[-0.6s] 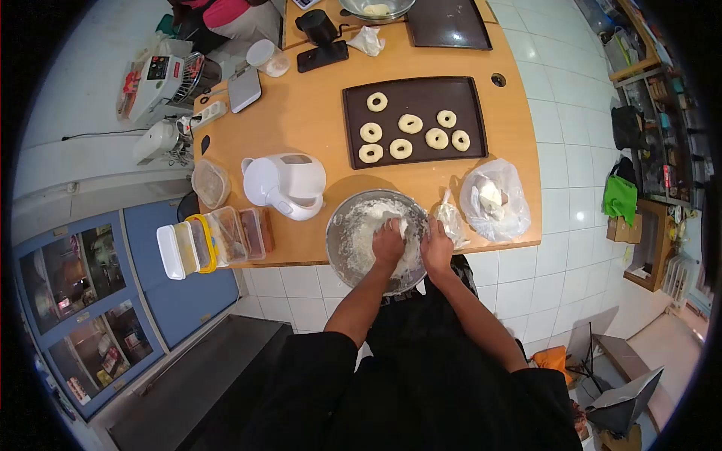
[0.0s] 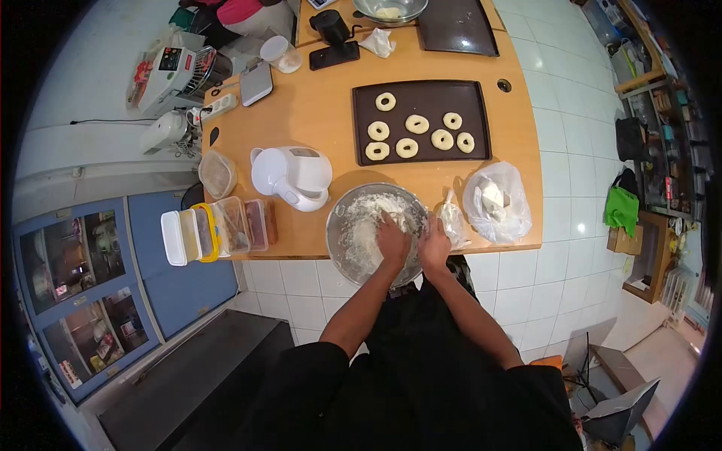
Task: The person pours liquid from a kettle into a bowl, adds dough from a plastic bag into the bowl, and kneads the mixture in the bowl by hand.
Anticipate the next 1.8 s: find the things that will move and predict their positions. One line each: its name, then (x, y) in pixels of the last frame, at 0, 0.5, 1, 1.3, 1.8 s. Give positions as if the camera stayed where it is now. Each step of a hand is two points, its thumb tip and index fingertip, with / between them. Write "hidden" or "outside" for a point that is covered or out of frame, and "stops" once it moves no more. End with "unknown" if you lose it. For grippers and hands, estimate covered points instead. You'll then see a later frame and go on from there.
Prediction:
left hand: (407, 232)/(381, 211) (405, 258)/(411, 238) (390, 263)/(387, 249) (400, 245)/(396, 229) (386, 212)/(370, 194)

